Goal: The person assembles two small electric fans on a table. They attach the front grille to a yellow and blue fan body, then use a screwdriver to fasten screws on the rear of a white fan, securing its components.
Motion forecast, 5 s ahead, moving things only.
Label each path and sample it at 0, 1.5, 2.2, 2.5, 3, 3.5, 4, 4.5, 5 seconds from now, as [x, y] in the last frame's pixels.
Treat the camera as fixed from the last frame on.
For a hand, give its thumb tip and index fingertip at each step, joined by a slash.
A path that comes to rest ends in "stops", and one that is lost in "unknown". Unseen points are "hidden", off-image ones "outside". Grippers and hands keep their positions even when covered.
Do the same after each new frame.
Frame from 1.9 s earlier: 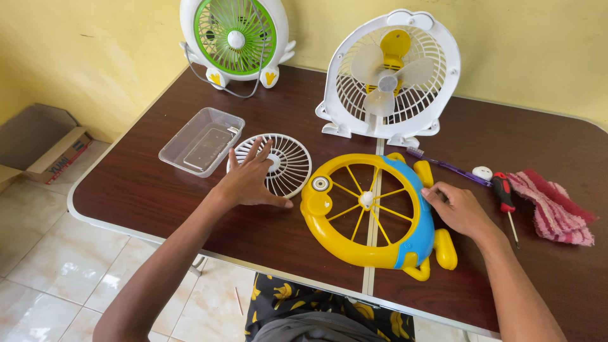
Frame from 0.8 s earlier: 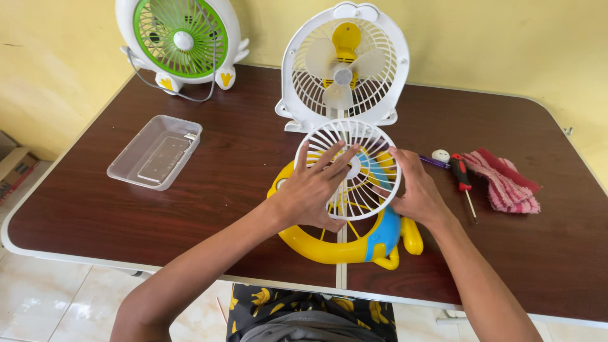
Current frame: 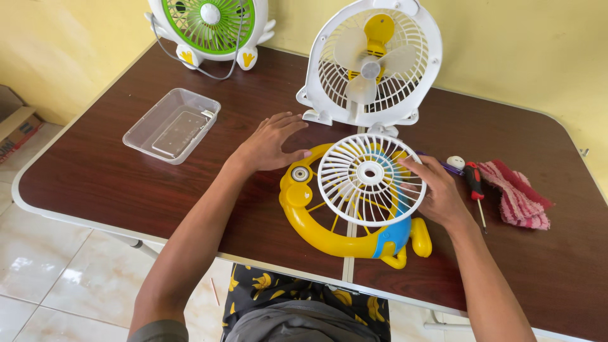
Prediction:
round white fan grille: [371, 177] [344, 186] stops
small white centre cap: [456, 162] [456, 162] [456, 162] [456, 162] [452, 153] [460, 138] [360, 153] [346, 179] [344, 181]
left hand: [308, 157]/[304, 124] [324, 181]/[327, 152] [325, 200]/[335, 164] [329, 205]/[341, 165] [331, 208]/[341, 167] [331, 205]/[340, 166] [330, 203]/[336, 162] stops
right hand: [400, 187]/[401, 160] [401, 190]/[379, 165] [376, 193]/[374, 167] [438, 154]/[452, 131] [433, 160]/[440, 153] [454, 149]/[450, 134] [364, 168]/[363, 146] [347, 191]/[342, 173] [350, 189]/[343, 177]

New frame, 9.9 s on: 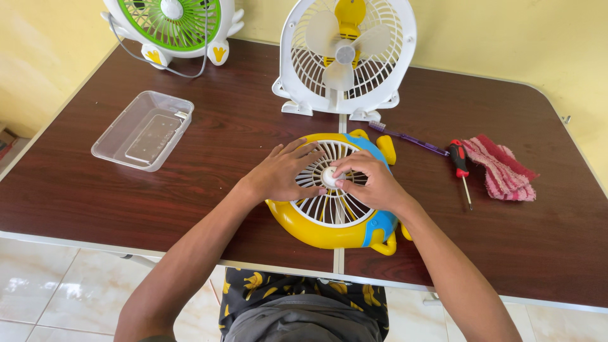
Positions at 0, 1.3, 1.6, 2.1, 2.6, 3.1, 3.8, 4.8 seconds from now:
round white fan grille: [333, 182] [332, 182] [333, 183] [333, 184] [333, 184] [335, 191] [325, 208] [327, 206]
yellow and blue fan front cover: [333, 190] [332, 190] [333, 191] [333, 192] [333, 192] [334, 200] [326, 217] [327, 215]
small white centre cap: [333, 177] [332, 176] [333, 177] [333, 178] [332, 178] [335, 186] [325, 202] [328, 200]
left hand: [323, 196]/[322, 154] [322, 195]/[322, 154] [322, 196]/[322, 153] [322, 197]/[323, 154] [322, 197]/[323, 153] [300, 167]/[290, 124] [301, 172]/[292, 133] [294, 166]/[284, 161]
right hand: [336, 183]/[335, 177] [332, 186]/[336, 169] [333, 185]/[330, 167] [331, 189]/[331, 167] [331, 183]/[334, 158] [364, 167]/[377, 148] [351, 172]/[341, 150] [348, 160]/[355, 156]

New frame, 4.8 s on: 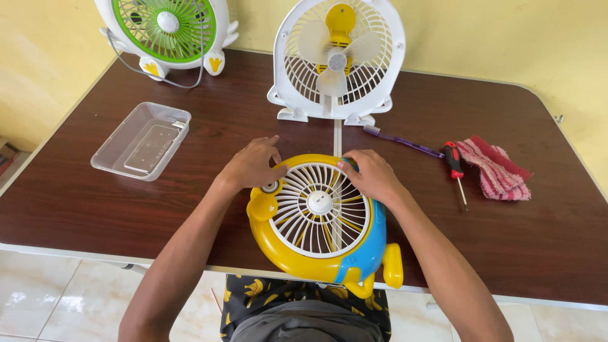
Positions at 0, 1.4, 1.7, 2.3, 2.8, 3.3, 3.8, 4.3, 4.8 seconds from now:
round white fan grille: [320, 209] [336, 178] [350, 151] [370, 20] [323, 49] [308, 36] [316, 45] [328, 55] [333, 65]
yellow and blue fan front cover: [320, 218] [334, 189] [345, 152] [374, 10] [325, 25] [309, 12] [317, 23] [329, 35] [334, 45]
small white centre cap: [320, 202] [339, 174] [354, 149] [368, 31] [321, 56] [307, 42] [313, 51] [327, 61] [332, 69]
purple toothbrush: [404, 143] [404, 143] [404, 143] [404, 143] [404, 143] [395, 138] [388, 123] stops
left hand: [286, 170]/[277, 165] [307, 142]/[295, 103] [302, 137]/[286, 96] outside [281, 3]/outside outside [273, 4]/outside [286, 19]/outside [295, 35]/[279, 7]
right hand: [340, 163]/[346, 159] [371, 144]/[371, 140] [398, 122]/[398, 117] [447, 29]/[462, 20] [382, 64]/[395, 52] [381, 145]/[384, 133] [396, 112]/[403, 93] [379, 55]/[405, 19] [382, 61]/[402, 29]

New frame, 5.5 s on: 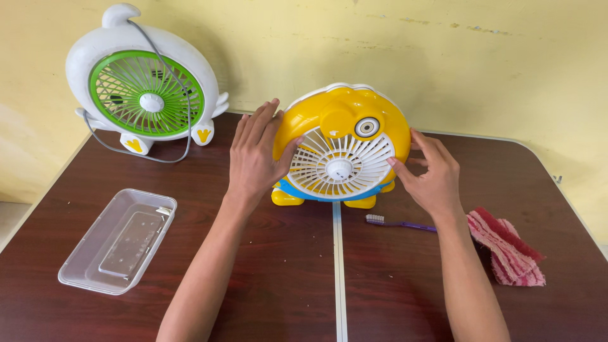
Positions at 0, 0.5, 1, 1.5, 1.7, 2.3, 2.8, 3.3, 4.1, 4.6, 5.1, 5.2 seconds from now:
round white fan grille: [339, 165] [338, 165] [337, 163] [340, 164] [342, 164] [339, 164] [338, 159] [337, 159] [344, 161] [350, 166] [352, 197] [353, 208]
yellow and blue fan front cover: [340, 146] [338, 148] [337, 145] [339, 146] [340, 145] [338, 146] [338, 142] [336, 142] [344, 144] [349, 151] [351, 177] [351, 189]
small white centre cap: [339, 170] [338, 170] [336, 168] [340, 169] [343, 168] [339, 169] [338, 165] [337, 165] [344, 166] [349, 171] [353, 203] [356, 212]
left hand: [298, 138]/[280, 115] [297, 139]/[279, 115] [296, 138]/[278, 110] [300, 141]/[282, 113] [298, 151]/[281, 118] [287, 177]/[276, 124] [275, 209]/[266, 146] [280, 207]/[281, 162] [291, 154]/[281, 127] [319, 133]/[310, 101] [314, 178]/[304, 142] [321, 202]/[313, 161]
right hand: [390, 158]/[408, 126] [389, 158]/[408, 128] [387, 156]/[407, 127] [391, 155]/[403, 132] [394, 156]/[406, 131] [381, 182]/[388, 160] [369, 211]/[373, 185] [366, 209]/[370, 184] [399, 162]/[407, 140] [402, 123]/[403, 105] [402, 170]/[398, 138] [405, 179]/[402, 145]

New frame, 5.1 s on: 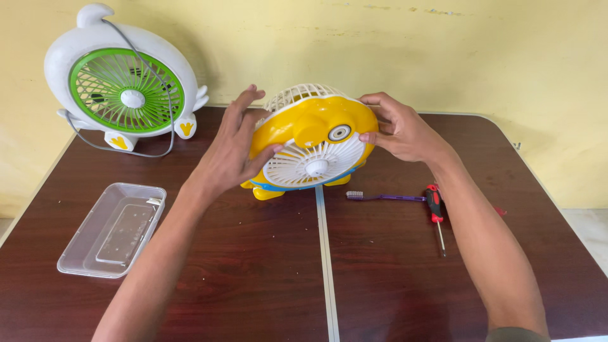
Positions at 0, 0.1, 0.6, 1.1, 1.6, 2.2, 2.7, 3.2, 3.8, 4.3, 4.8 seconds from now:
yellow and blue fan front cover: [313, 144] [314, 155] [329, 219] [307, 208] [305, 208] [302, 202] [308, 195] stops
white fan rear body with blades: [306, 109] [305, 116] [309, 173] [306, 190] [305, 190] [305, 188] [308, 179] [314, 181] [304, 176] stops
red and black screwdriver: [435, 215] [435, 215] [435, 215] [435, 215] [435, 215] [432, 212] [430, 210] [433, 210] [422, 198] [409, 177] [177, 145]
left hand: [280, 148]/[266, 114] [288, 169]/[276, 130] [326, 232]/[337, 206] [318, 246]/[337, 223] [321, 254]/[334, 199] [346, 233]/[352, 189] [349, 214]/[356, 178] [348, 211]/[352, 172] [322, 199]/[322, 161] [131, 234]/[94, 201] [133, 254]/[98, 225]
right hand: [360, 135]/[355, 107] [362, 144]/[358, 113] [375, 177]/[371, 162] [370, 200]/[370, 185] [392, 189]/[394, 184] [425, 180]/[443, 164] [422, 194]/[435, 177] [422, 194]/[432, 176] [414, 186]/[427, 169] [394, 156]/[398, 162] [146, 142]/[147, 109]

